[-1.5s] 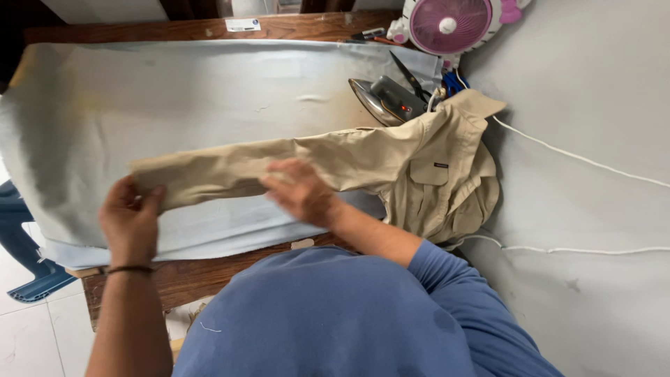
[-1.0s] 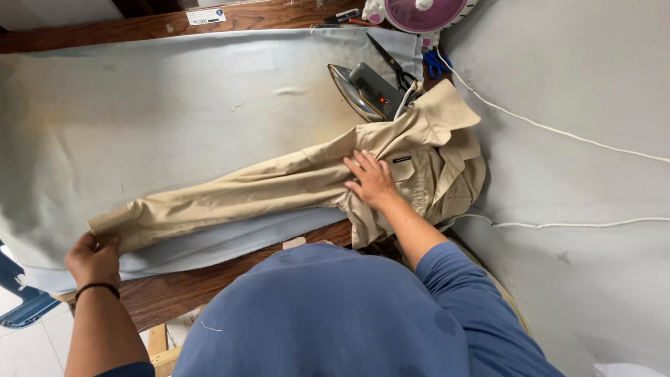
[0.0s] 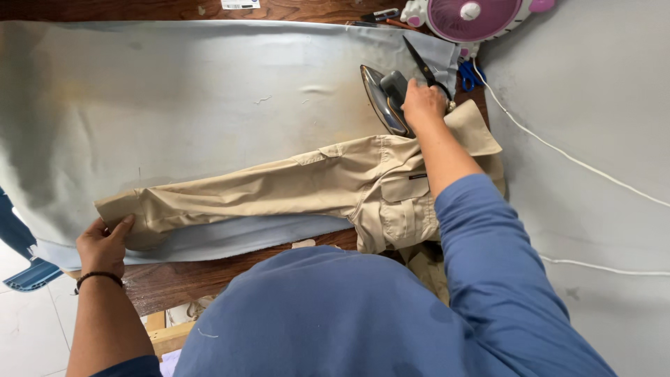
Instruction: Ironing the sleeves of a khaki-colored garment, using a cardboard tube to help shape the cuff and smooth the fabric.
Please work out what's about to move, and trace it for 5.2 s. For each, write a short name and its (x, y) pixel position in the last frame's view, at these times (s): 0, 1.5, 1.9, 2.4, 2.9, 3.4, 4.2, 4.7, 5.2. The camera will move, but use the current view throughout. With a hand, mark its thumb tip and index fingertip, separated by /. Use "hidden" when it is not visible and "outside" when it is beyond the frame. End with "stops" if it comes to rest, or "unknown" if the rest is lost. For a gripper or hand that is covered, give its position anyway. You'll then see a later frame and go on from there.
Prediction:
khaki long-sleeved shirt: (366, 183) (362, 166) (361, 175) (358, 174) (351, 178) (348, 177) (335, 189) (338, 183) (339, 190)
gray electric iron: (389, 99) (359, 82) stops
left hand: (130, 217)/(122, 213) (100, 218)/(97, 217) (109, 221)/(100, 219) (102, 224)/(95, 223) (116, 232)/(66, 227) (95, 224)/(71, 215) (92, 215)/(77, 210) (121, 218)/(112, 215) (122, 206)/(109, 222)
right hand: (414, 101)/(415, 86) (162, 168)/(156, 157) (111, 191)/(94, 166) (137, 224)/(120, 192) (125, 235)/(111, 209) (120, 164)/(125, 173) (124, 238)/(135, 236) (340, 178)/(338, 178) (334, 173)/(347, 141)

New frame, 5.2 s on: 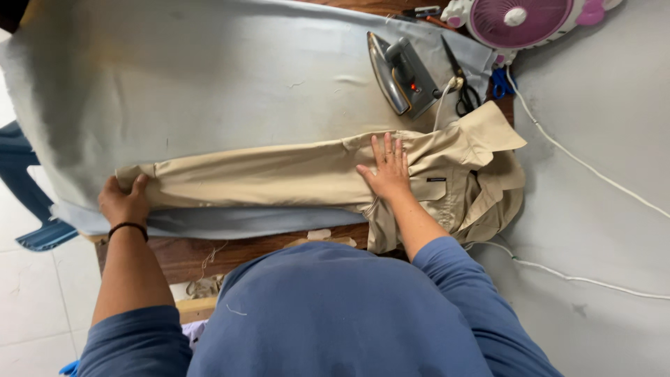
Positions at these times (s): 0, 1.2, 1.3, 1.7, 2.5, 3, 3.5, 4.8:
khaki long-sleeved shirt: (361, 183) (374, 202) (356, 195) (379, 168) (349, 184) (344, 191) (347, 184) (333, 190)
gray electric iron: (402, 75) (338, 157) (332, 156) (325, 177) (247, 168) (239, 174) (283, 190) (260, 196)
right hand: (358, 166)/(375, 135) (332, 172)/(343, 160) (320, 171)/(335, 158) (307, 192)/(327, 182) (223, 182)/(241, 164) (212, 196)/(233, 175) (261, 211)/(278, 192) (233, 215)/(255, 196)

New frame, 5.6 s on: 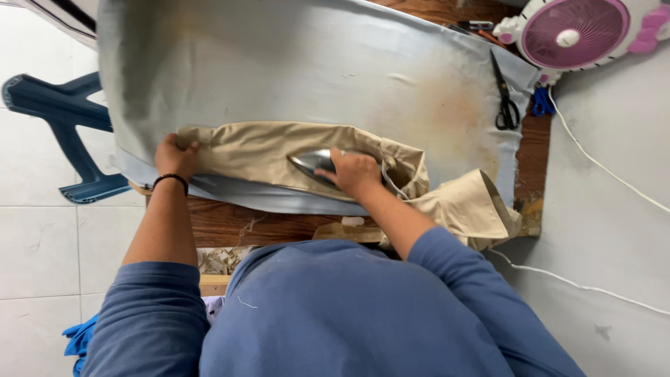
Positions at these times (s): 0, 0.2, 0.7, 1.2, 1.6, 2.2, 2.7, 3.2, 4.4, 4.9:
khaki long-sleeved shirt: (393, 178) (375, 193) (397, 182) (399, 184) (419, 180) (397, 186) (360, 199) (230, 229) hidden (183, 302)
gray electric iron: (333, 168) (337, 158) (488, 94) (463, 112) (458, 122) stops
left hand: (197, 142)/(183, 139) (195, 145)/(180, 144) (188, 157)/(177, 156) (205, 168)/(195, 177) (289, 172)/(269, 148) (469, 245)/(438, 235) (377, 246)/(375, 230) (165, 271)/(157, 235) unknown
right hand: (317, 175)/(339, 163) (336, 152)/(358, 140) (484, 92)/(505, 86) (465, 109)/(483, 92) (472, 184)/(477, 179) (414, 193)/(410, 178) (412, 196)/(415, 194) (459, 210)/(458, 205) (301, 230)/(303, 219) (349, 237)/(340, 230)

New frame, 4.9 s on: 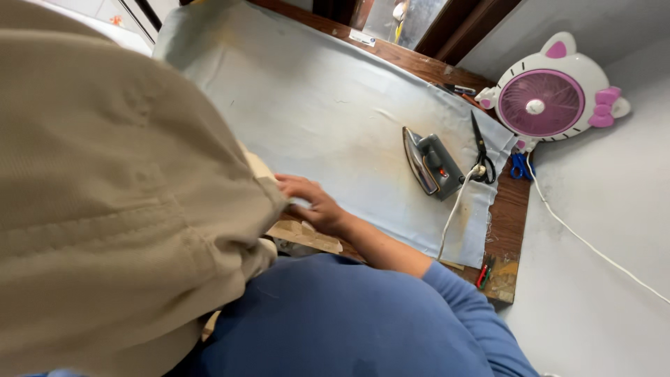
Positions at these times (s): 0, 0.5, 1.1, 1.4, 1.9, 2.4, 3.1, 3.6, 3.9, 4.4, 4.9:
khaki long-sleeved shirt: (115, 199) (216, 149) (256, 171) (253, 172) (251, 165) (252, 146) (254, 157) (266, 165) (273, 163) (280, 163) (283, 160)
right hand: (283, 209)/(278, 203) (416, 201)/(427, 205) (358, 188)/(358, 176) (293, 169)/(292, 158) (315, 169)/(318, 170) (374, 330)/(377, 331) (427, 230)/(438, 230) (400, 260)/(405, 234) (414, 242)/(418, 238) (428, 234)/(421, 236) (410, 228)/(421, 208)

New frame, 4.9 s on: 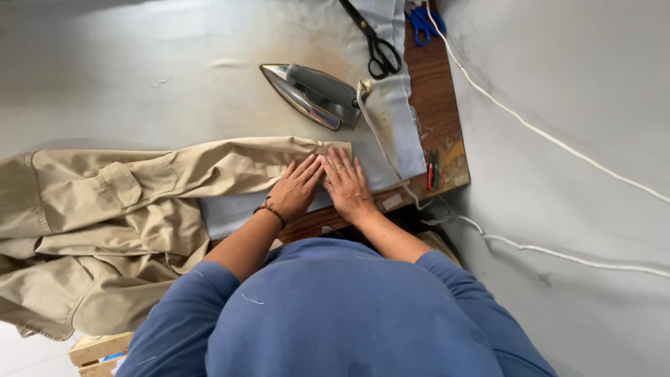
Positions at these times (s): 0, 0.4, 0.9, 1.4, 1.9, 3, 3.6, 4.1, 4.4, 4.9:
khaki long-sleeved shirt: (126, 215) (110, 227) (93, 238) (81, 232) (38, 270) (68, 222) (72, 215) (105, 206) stops
gray electric iron: (313, 95) (313, 95) (313, 95) (313, 95) (313, 95) (313, 95) (313, 95) (313, 95) (313, 95) (343, 128)
left hand: (314, 195)/(325, 167) (204, 205)/(199, 187) (38, 218)/(27, 202) outside outside (182, 199)/(161, 151) (268, 205)/(288, 185) (300, 191)/(317, 174) (300, 195)/(320, 175) (298, 193)/(309, 179)
right hand: (324, 181)/(321, 157) (318, 190)/(318, 162) (323, 170)/(320, 136) (336, 183)/(340, 178) (316, 205)/(326, 198) (293, 189)/(309, 156) (316, 186)/(322, 161) (330, 181)/(335, 172) (315, 103)/(308, 73) (339, 128)/(356, 119)

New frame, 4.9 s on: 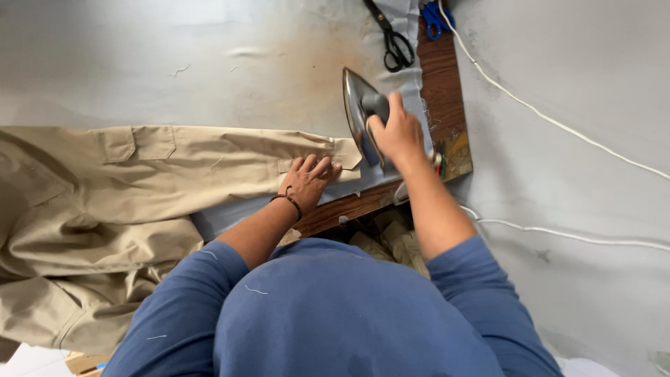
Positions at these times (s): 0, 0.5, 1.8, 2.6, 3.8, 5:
khaki long-sleeved shirt: (126, 204) (115, 215) (75, 239) (29, 261) (43, 244) (28, 243)
gray electric iron: (371, 117) (346, 153) (345, 143) (198, 174) (164, 217) (56, 173)
left hand: (321, 183)/(334, 169) (275, 204)/(277, 172) (170, 282)/(162, 287) (104, 292)/(102, 289) (102, 297)/(103, 300) outside
right hand: (370, 117)/(385, 108) (343, 138)/(364, 138) (338, 125)/(361, 121) (177, 172)/(202, 156) (145, 239)/(157, 212) (21, 184)/(50, 152)

